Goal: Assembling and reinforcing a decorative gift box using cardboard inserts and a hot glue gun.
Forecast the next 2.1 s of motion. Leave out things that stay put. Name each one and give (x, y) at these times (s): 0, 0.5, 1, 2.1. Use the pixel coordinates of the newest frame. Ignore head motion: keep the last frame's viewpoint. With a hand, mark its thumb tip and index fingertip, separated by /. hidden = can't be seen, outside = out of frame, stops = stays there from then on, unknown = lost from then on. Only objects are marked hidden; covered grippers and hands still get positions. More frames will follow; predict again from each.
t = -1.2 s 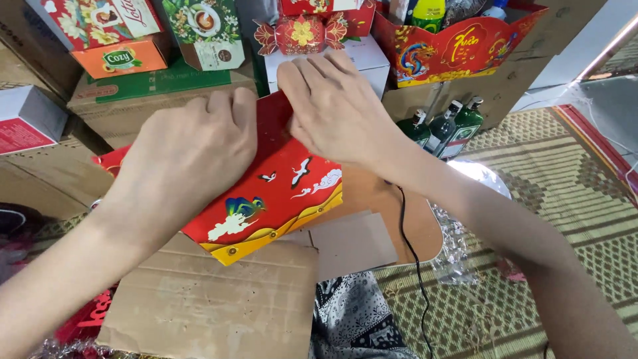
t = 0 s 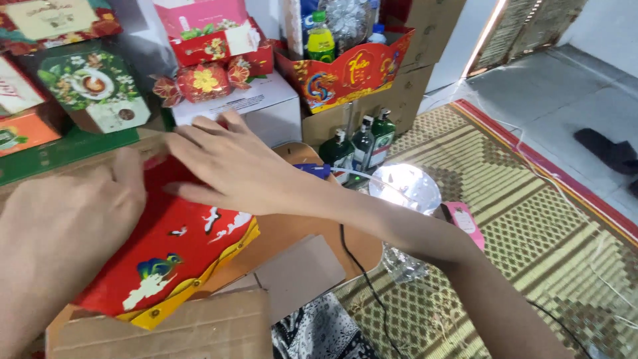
red decorative gift box with yellow trim: (164, 234) (160, 232) (161, 232) (166, 217)
left hand: (119, 174)/(110, 173) (125, 190)/(119, 191) (151, 197)/(126, 197) (168, 184)/(155, 165)
right hand: (179, 190)/(174, 146) (193, 183)/(176, 160) (197, 185)/(186, 172) (268, 118)/(268, 129)

